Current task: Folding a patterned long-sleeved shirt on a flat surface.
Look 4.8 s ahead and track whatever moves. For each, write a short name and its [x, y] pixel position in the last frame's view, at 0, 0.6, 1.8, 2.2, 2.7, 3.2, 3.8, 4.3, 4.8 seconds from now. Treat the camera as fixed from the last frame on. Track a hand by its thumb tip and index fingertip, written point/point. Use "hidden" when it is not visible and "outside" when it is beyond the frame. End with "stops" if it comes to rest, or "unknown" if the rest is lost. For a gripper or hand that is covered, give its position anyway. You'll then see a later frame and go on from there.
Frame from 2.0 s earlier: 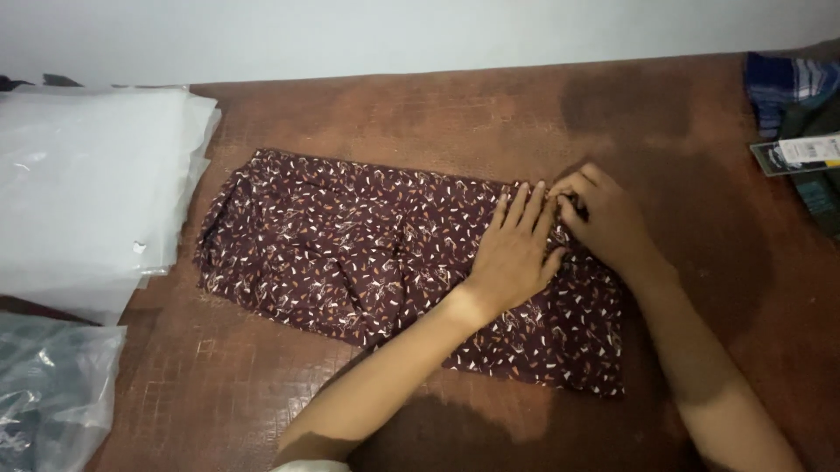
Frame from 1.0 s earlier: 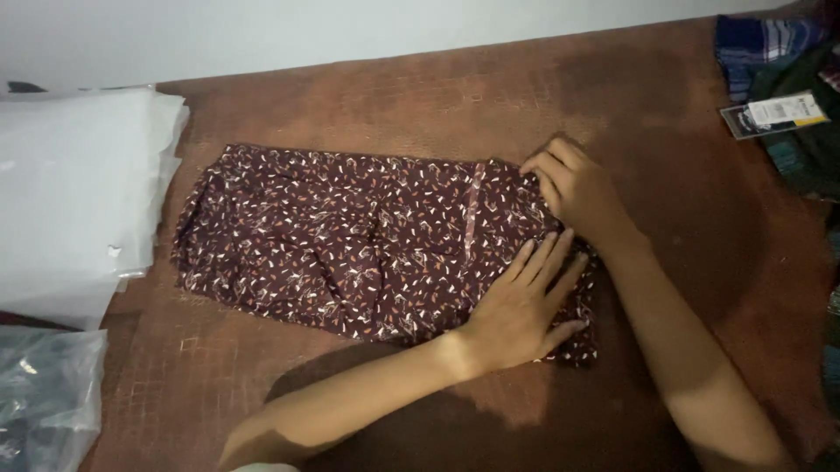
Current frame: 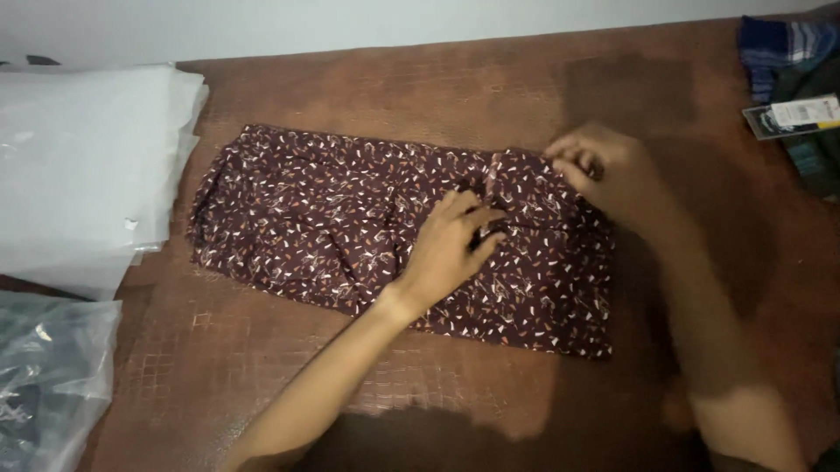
maroon patterned shirt: [404, 236] [407, 237] [417, 251] [414, 250] [409, 250] stops
left hand: [500, 243]/[501, 222] [561, 299]/[555, 314] [643, 361]/[625, 357] [526, 176]/[528, 145] [529, 180]/[535, 164] [528, 179]/[529, 160] [499, 177]/[509, 156] [508, 179]/[515, 163] [518, 188]/[511, 177]
right hand: [554, 173]/[548, 163] [532, 227]/[528, 226] [557, 176]/[553, 154] [538, 182]/[533, 146] [536, 177]/[534, 150] [542, 173]/[535, 159] [542, 180]/[545, 156] [532, 190]/[526, 174] [542, 181]/[540, 167]

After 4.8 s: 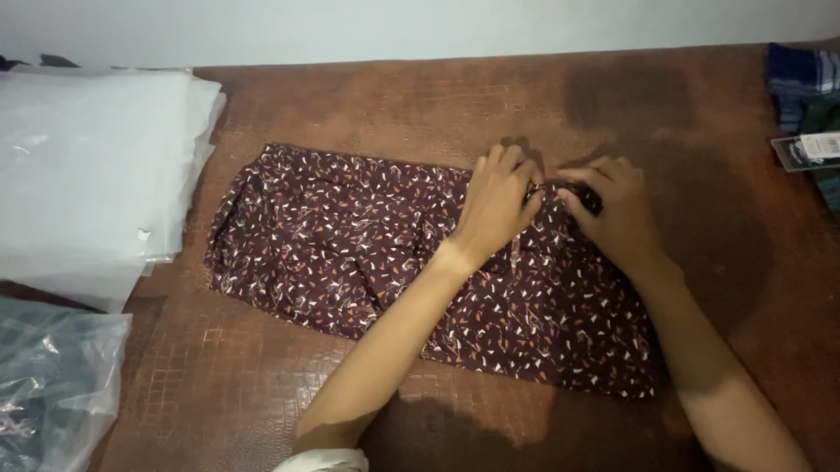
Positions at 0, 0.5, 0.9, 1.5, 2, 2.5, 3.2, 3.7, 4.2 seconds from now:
left hand: [537, 198]/[531, 186] [558, 198]/[556, 177] [549, 190]/[545, 171] [553, 189]/[553, 162] [553, 197]/[552, 161] [544, 193]/[541, 160] [566, 237]/[562, 185] [564, 234]/[556, 183] [645, 288]/[639, 267]
right hand: [562, 191]/[560, 177] [562, 190]/[569, 186] [565, 186]/[565, 177] [577, 178]/[574, 163] [582, 181]/[579, 166] [574, 189]/[571, 174] [568, 194]/[566, 159] [560, 207]/[579, 158] [576, 214]/[588, 153]

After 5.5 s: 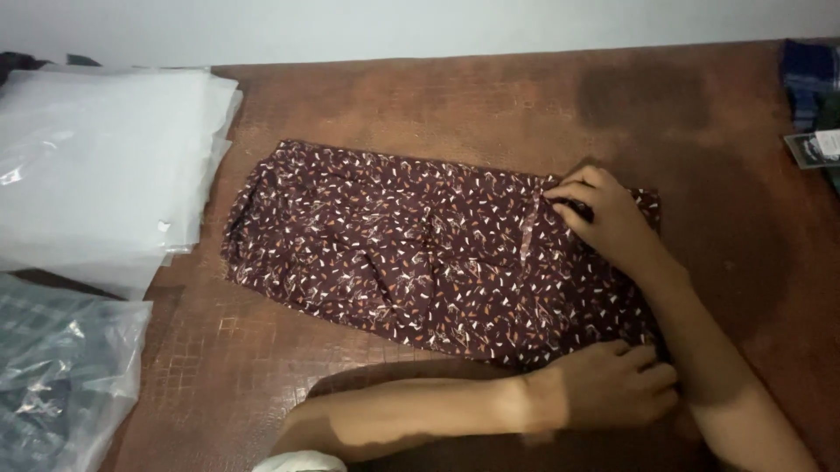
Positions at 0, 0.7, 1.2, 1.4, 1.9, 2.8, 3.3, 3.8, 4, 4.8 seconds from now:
left hand: [664, 401]/[656, 403] [671, 402]/[665, 400] [654, 393]/[660, 388] [587, 260]/[593, 246] [562, 206]/[558, 173] [572, 208]/[564, 198] [570, 205]/[560, 191] [569, 200]/[568, 195] [569, 194]/[565, 197] [576, 209]/[568, 185]
right hand: [557, 210]/[545, 197] [588, 182]/[577, 164] [581, 193]/[572, 174] [575, 196]/[570, 178] [571, 197]/[575, 183] [581, 196]/[586, 183] [584, 202]/[589, 197] [585, 207]/[585, 198] [595, 203]/[598, 198] [591, 204]/[595, 193]

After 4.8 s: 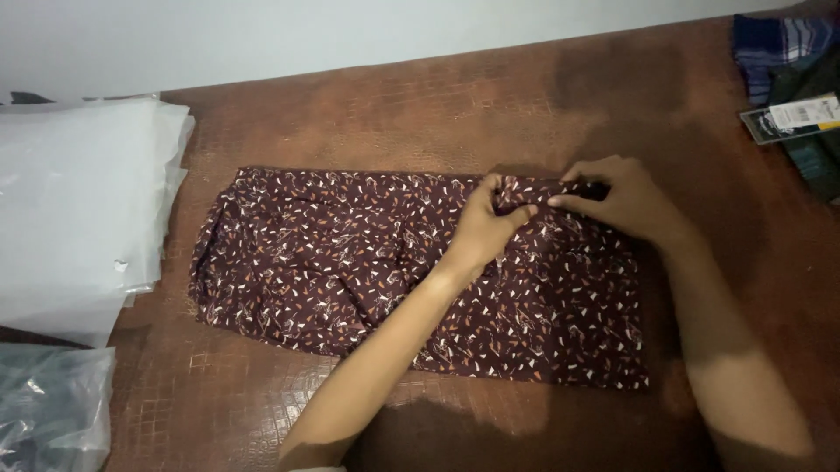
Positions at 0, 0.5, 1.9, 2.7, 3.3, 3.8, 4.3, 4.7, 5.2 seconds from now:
left hand: [539, 211]/[528, 186] [547, 226]/[518, 185] [559, 246]/[535, 183] [556, 246]/[536, 188] [556, 249]/[537, 188] [557, 249]/[537, 189] [556, 249]/[535, 190] [554, 248]/[538, 186] [571, 280]/[573, 217]
right hand: [554, 203]/[556, 191] [549, 202]/[555, 187] [597, 179]/[599, 176] [607, 187]/[609, 184] [614, 178]/[615, 179] [596, 179]/[606, 176] [604, 171]/[604, 171] [597, 180]/[606, 178] [604, 169]/[617, 167]

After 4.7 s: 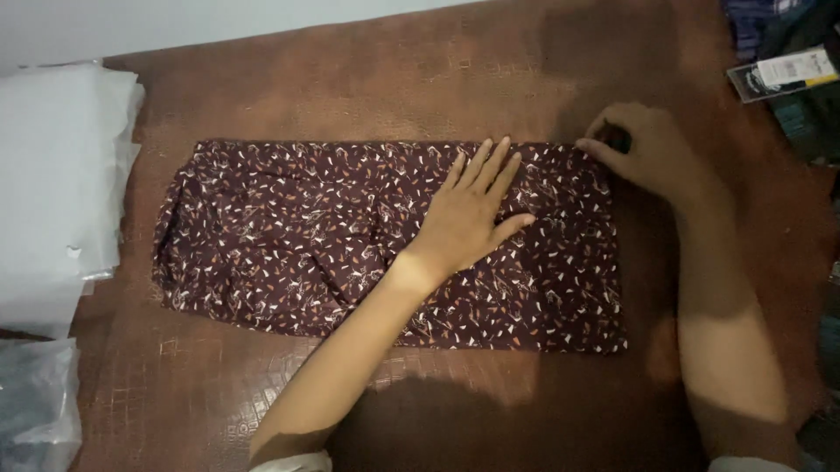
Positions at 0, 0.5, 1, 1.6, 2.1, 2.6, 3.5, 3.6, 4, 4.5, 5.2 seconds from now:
maroon patterned shirt: [391, 243] [395, 242] [403, 255] [398, 257] [402, 257] [415, 253] [483, 239] [488, 236] [405, 268] [321, 298] [331, 287]
left hand: [536, 215]/[519, 151] [553, 247]/[555, 183] [643, 362]/[640, 359] [637, 371]/[638, 348] [615, 351]/[637, 336] [672, 366]/[656, 361] [710, 347]/[694, 328] [709, 334]/[699, 318] [479, 328]/[479, 335] [200, 397]/[206, 402] [222, 349]/[218, 349]
right hand: [579, 144]/[589, 142] [587, 132]/[600, 130] [523, 179]/[522, 169] [526, 177]/[517, 172] [533, 169]/[529, 164] [608, 133]/[621, 144] [660, 71]/[668, 50] [652, 45]/[657, 26] [463, 43]/[457, 26] [209, 173]/[205, 175] [231, 193]/[222, 170]

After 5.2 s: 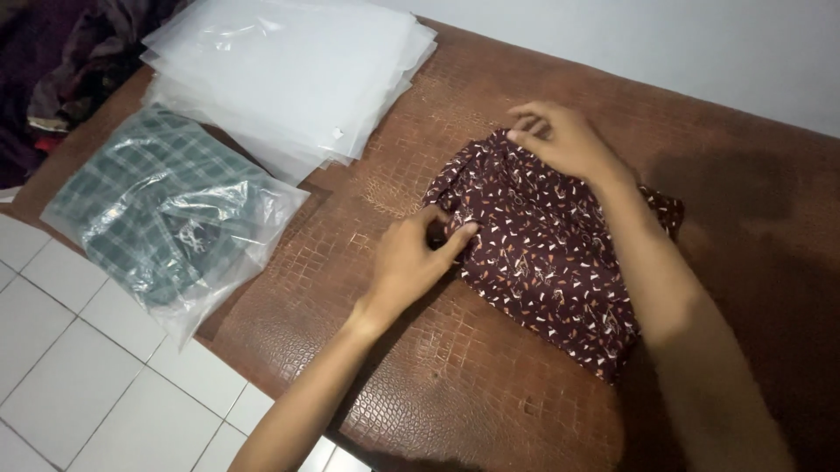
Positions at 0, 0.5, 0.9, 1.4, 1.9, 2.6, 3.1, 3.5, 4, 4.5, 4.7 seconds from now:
maroon patterned shirt: [554, 249] [549, 240] [546, 239] [541, 238] [541, 233] [587, 272] [627, 285] stops
left hand: [475, 241]/[453, 240] [461, 228]/[447, 229] [456, 225]/[441, 222] [431, 226]/[424, 226] [433, 230]/[423, 221] [503, 188]/[494, 186] [574, 169]/[570, 164] [556, 171]/[556, 167] [561, 163]/[564, 158] [556, 167]/[557, 158] [553, 164]/[559, 156]
right hand: [512, 136]/[511, 117] [511, 128]/[511, 114] [516, 134]/[522, 130] [510, 133]/[520, 131] [513, 124]/[521, 120] [645, 173]/[652, 174] [752, 219]/[755, 217] [744, 219]/[735, 223] [731, 218]/[731, 227] [742, 221]/[734, 226] [750, 221]/[746, 224]

